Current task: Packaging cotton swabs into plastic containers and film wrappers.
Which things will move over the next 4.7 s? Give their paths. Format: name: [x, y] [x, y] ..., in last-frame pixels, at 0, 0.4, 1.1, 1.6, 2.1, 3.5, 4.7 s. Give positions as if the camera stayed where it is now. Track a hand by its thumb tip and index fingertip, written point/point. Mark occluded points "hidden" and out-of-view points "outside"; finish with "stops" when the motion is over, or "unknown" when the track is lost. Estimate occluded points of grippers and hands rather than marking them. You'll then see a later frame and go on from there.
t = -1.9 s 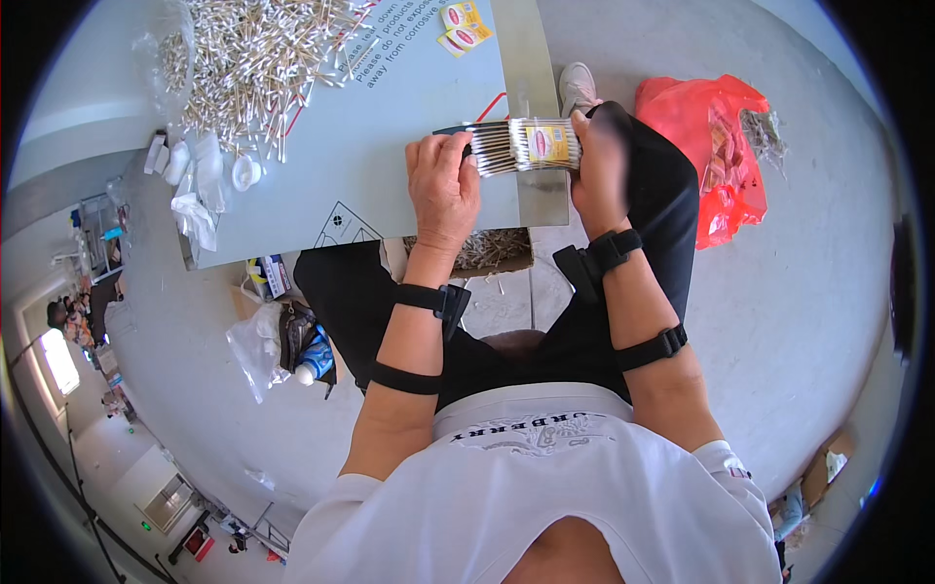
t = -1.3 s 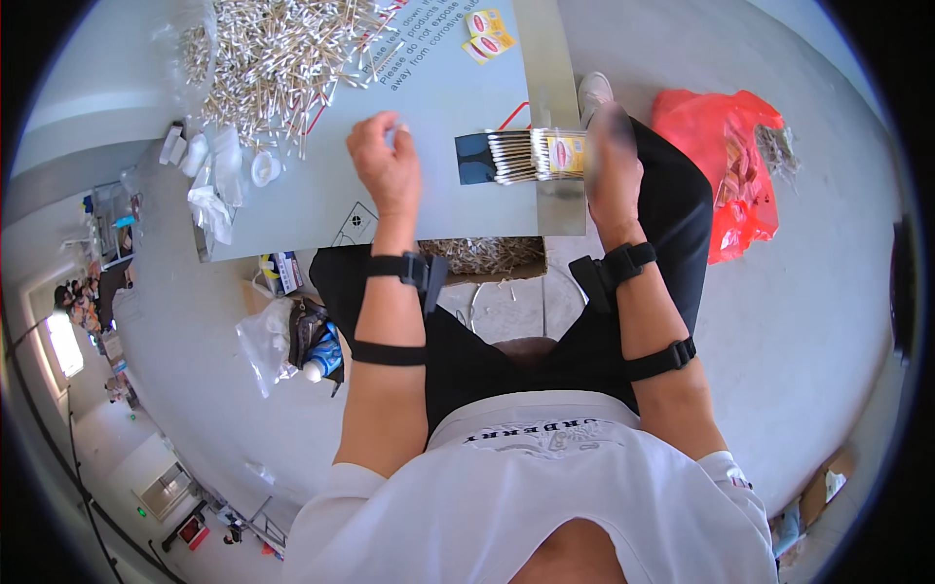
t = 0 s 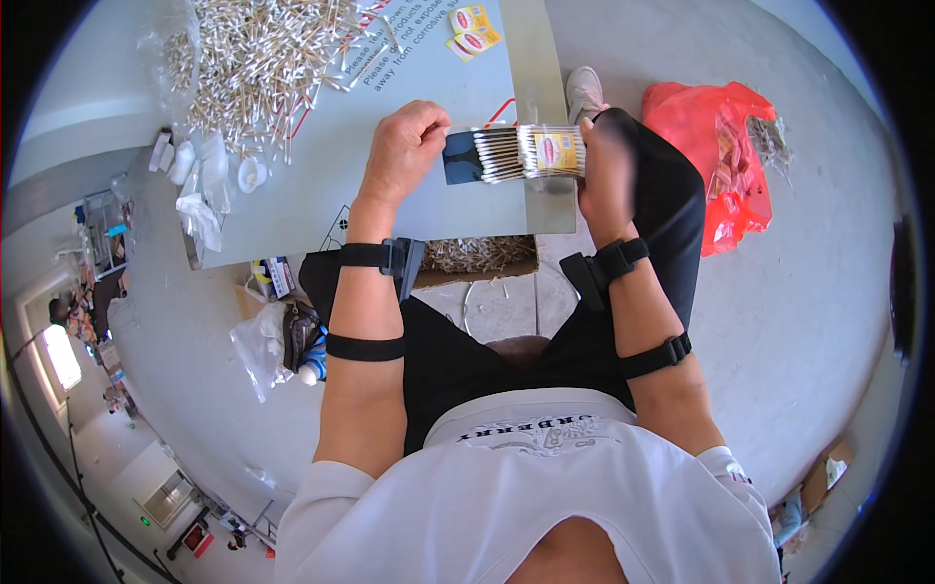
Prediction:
row of cotton swabs: [498, 155] [497, 153] [505, 154] [508, 154] [525, 153] [531, 152] [535, 150]
dark blue patterned plastic strip: [494, 155] [493, 155] [498, 156] [473, 155] [447, 154] [456, 157] [460, 157]
left hand: [438, 129]/[442, 125] [460, 131]/[464, 130] [489, 131]/[507, 123] [502, 128]/[517, 122] [510, 127]/[525, 127] [495, 131]/[482, 94] [515, 132]/[493, 97]
right hand: [585, 121]/[579, 127] [585, 120]/[578, 127] [585, 121]/[579, 126] [583, 121]/[578, 125] [583, 120]/[578, 125] [589, 122]/[575, 133] [582, 122]/[582, 152]

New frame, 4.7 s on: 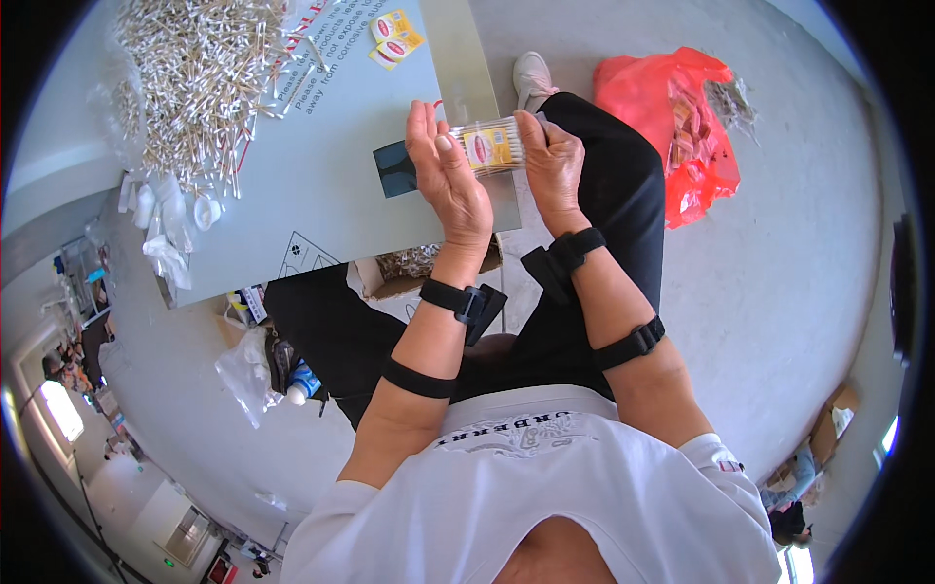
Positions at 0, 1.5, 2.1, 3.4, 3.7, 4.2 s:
clear swab packet with yellow label: [491, 146] [489, 147] [494, 147] [523, 135] [579, 126] [519, 194]
dark blue patterned plastic strip: [399, 166] [398, 167] [403, 165] [401, 166] [432, 148] [432, 148]
left hand: [438, 137]/[420, 102] [428, 135]/[425, 97] [420, 155]/[429, 130] [490, 143]/[471, 119] [538, 137]/[532, 110] [492, 209]/[504, 202]
right hand: [519, 112]/[525, 142] [502, 170]/[483, 122] [499, 169]/[482, 122] [538, 119]/[533, 110] [591, 102]/[586, 97] [497, 137]/[480, 154]

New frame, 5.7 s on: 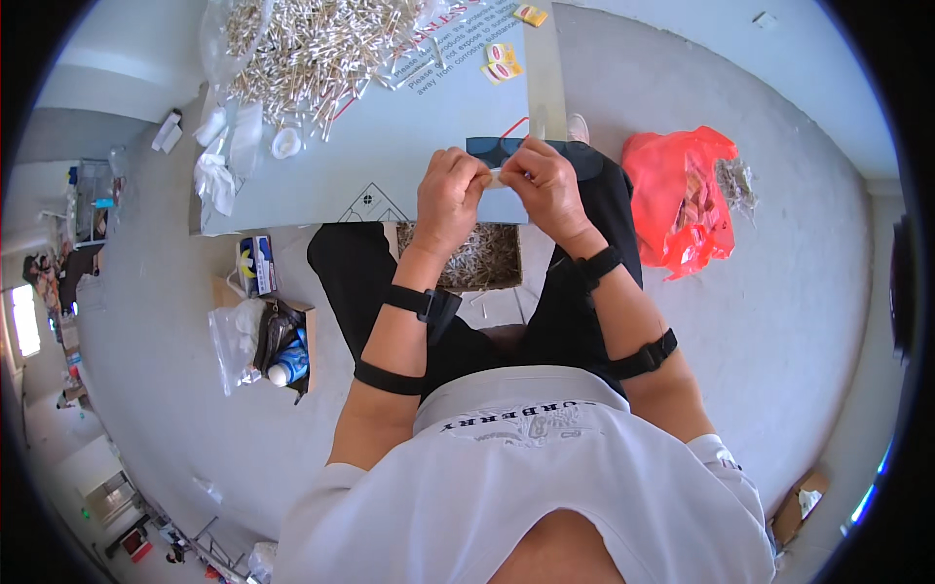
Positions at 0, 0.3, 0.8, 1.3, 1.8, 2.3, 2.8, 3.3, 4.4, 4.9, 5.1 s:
clear swab packet with yellow label: [495, 178] [496, 167] [504, 163] [499, 167] [499, 165] [502, 170] [501, 203] [542, 230] [496, 187] stops
left hand: [482, 179]/[480, 175] [493, 169]/[494, 156] [494, 173]/[490, 164] [490, 166]/[491, 158] [485, 166]/[487, 156] [480, 162]/[476, 165] [467, 196]/[460, 200] [490, 232]/[502, 232] [509, 181]/[506, 168] [507, 174]/[508, 171] [498, 179]/[502, 174]
right hand: [506, 175]/[512, 174] [505, 170]/[508, 162] [508, 159]/[513, 155] [513, 163]/[512, 159] [512, 157]/[513, 156] [511, 164]/[512, 155] [542, 186]/[547, 182] [537, 245]/[538, 200] [509, 191]/[503, 171] [513, 177]/[509, 176] [516, 178]/[515, 174]

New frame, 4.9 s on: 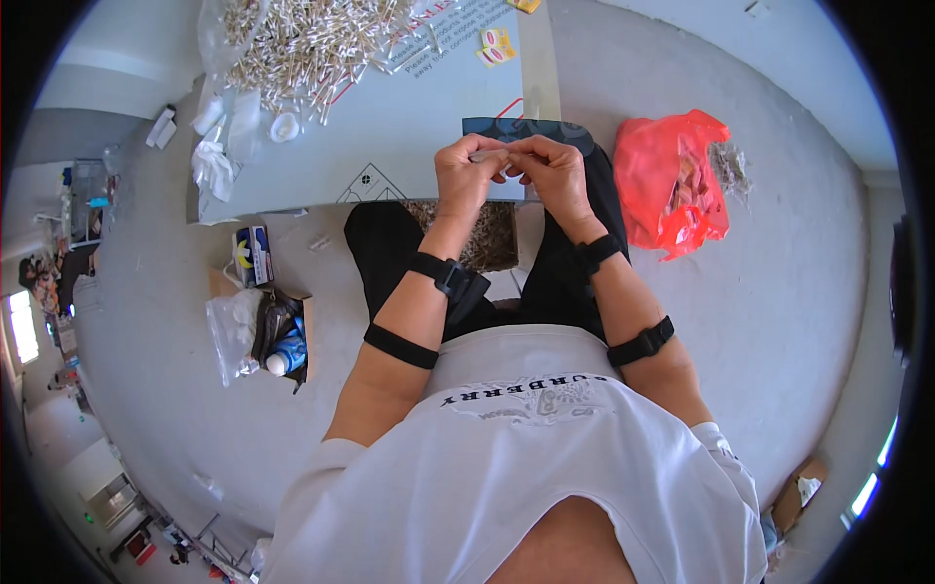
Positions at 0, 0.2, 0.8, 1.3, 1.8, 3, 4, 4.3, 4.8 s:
clear swab packet with yellow label: [497, 162] [502, 164] [496, 165] [482, 164] [519, 179] [520, 200] [518, 196] [509, 180] [533, 193]
left hand: [505, 152]/[506, 150] [496, 158]/[501, 153] [470, 162]/[470, 160] [464, 146]/[476, 157] [547, 203]/[526, 159] [560, 226]/[548, 186] [555, 217]/[540, 184] [526, 193]/[514, 164] [526, 205]/[541, 175]
right hand: [511, 155]/[507, 154] [514, 156]/[513, 152] [511, 156]/[513, 152] [517, 184]/[517, 177] [514, 206]/[515, 177] [516, 213]/[522, 187] [513, 211]/[521, 181] [513, 209]/[516, 185] [552, 164]/[534, 191]

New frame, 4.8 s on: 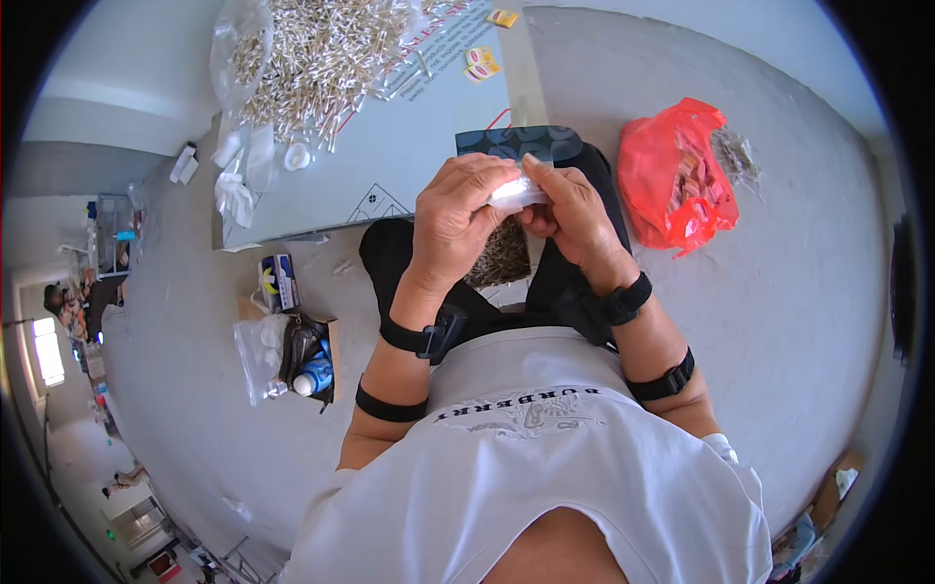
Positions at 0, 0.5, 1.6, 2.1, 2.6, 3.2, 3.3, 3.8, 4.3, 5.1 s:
clear swab packet with yellow label: [516, 191] [505, 186] [506, 176] [494, 167] [495, 167] [499, 173] [498, 175] [495, 170] [497, 171] [513, 181]
left hand: [511, 203]/[518, 172] [513, 206]/[502, 175] [501, 183]/[498, 158] [495, 172]/[493, 157] [494, 166]/[497, 159] [488, 167]/[494, 162] [489, 168]/[495, 163] [484, 163]/[488, 159] [485, 162]/[484, 159] [493, 167]/[492, 164]
right hand: [531, 162]/[519, 191] [520, 202]/[516, 174] [516, 187]/[515, 163] [502, 170]/[498, 157] [498, 164]/[500, 166] [504, 163]/[504, 164] [501, 165]/[502, 166] [507, 164]/[503, 160] [508, 156]/[511, 158] [520, 158]/[526, 162]

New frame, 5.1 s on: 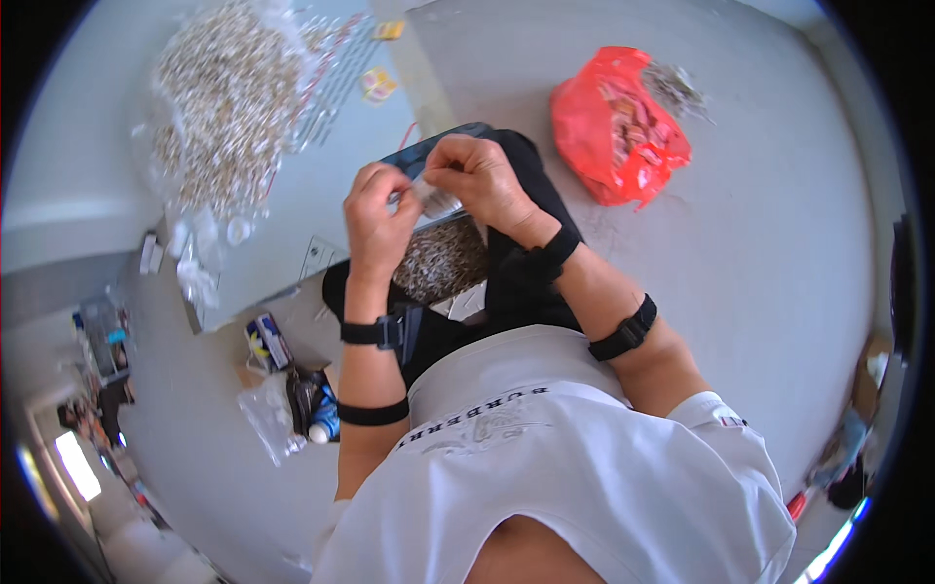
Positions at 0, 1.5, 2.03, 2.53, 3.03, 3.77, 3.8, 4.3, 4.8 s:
empty clear plastic bag: hidden hidden [224, 256] [235, 295] [371, 254] [413, 189] [414, 188] [432, 169] [437, 173]
left hand: [408, 191]/[405, 189] [295, 250]/[299, 251] [227, 256]/[229, 262] [226, 310]/[226, 306] [305, 229]/[307, 233] [252, 207]/[256, 207] [249, 207]/[252, 207] [401, 198]/[406, 206] [410, 207]/[417, 215]
right hand: [431, 174]/[439, 175] [472, 226]/[466, 226] [448, 243]/[444, 242] [409, 243]/[406, 243] [380, 245]/[380, 249] [416, 204]/[411, 202] [417, 201]/[413, 200] [435, 180]/[433, 178] [429, 189]/[423, 193]

